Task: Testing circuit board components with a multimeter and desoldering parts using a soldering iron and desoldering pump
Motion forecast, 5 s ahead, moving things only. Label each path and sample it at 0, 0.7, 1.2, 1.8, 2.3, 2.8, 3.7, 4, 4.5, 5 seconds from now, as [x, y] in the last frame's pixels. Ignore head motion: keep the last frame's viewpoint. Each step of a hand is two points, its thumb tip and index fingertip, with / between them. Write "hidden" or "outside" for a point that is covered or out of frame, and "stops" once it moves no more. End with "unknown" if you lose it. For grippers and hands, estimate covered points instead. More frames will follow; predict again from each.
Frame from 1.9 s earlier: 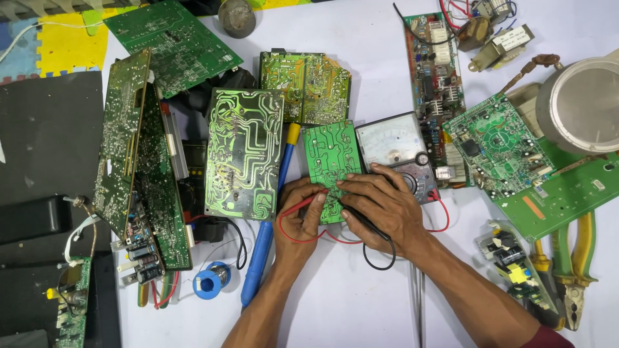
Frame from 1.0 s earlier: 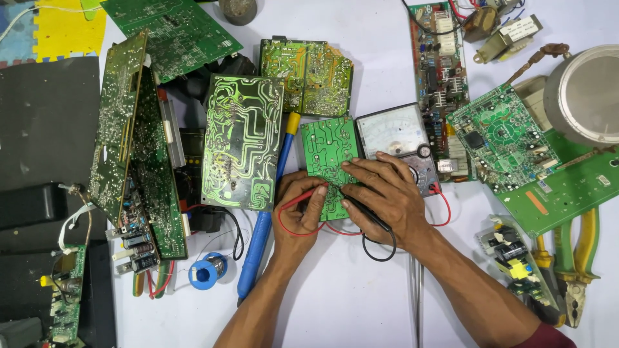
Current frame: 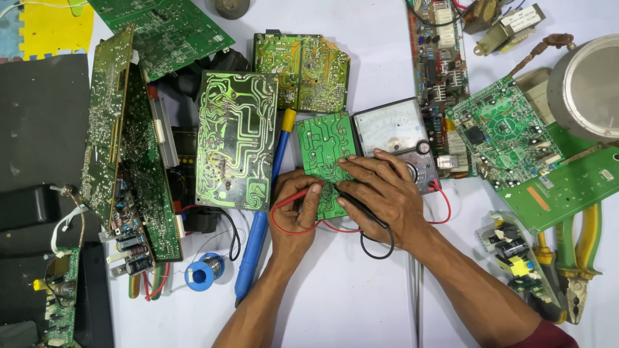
right hand: [336, 199]/[337, 191] [336, 200]/[339, 192] [334, 201]/[336, 191] [337, 200]/[339, 190] [336, 200]/[340, 191] [336, 199]/[340, 191] [338, 202]/[342, 195] [339, 195]/[342, 186] [340, 191]/[347, 182] [342, 190]/[346, 183]

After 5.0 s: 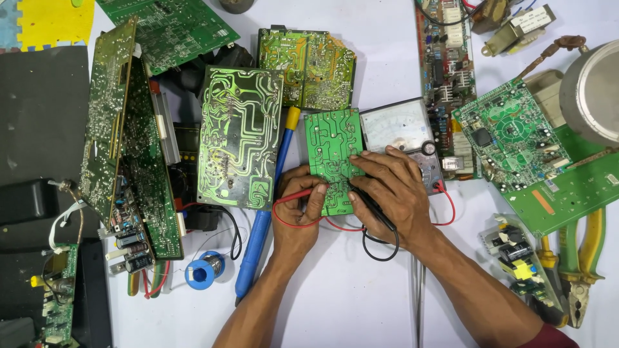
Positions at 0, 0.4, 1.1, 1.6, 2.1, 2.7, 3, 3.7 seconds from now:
red multimeter probe: [296, 195] [296, 196] [298, 197] [297, 194] [294, 192] [294, 193] [301, 196] [310, 198]
left hand: [321, 183]/[322, 183] [322, 183]/[322, 184] [325, 187]/[324, 188] [323, 186]/[323, 186] [320, 183]/[321, 185] [320, 182]/[320, 180] [328, 186]/[327, 180] [335, 193]/[336, 185]

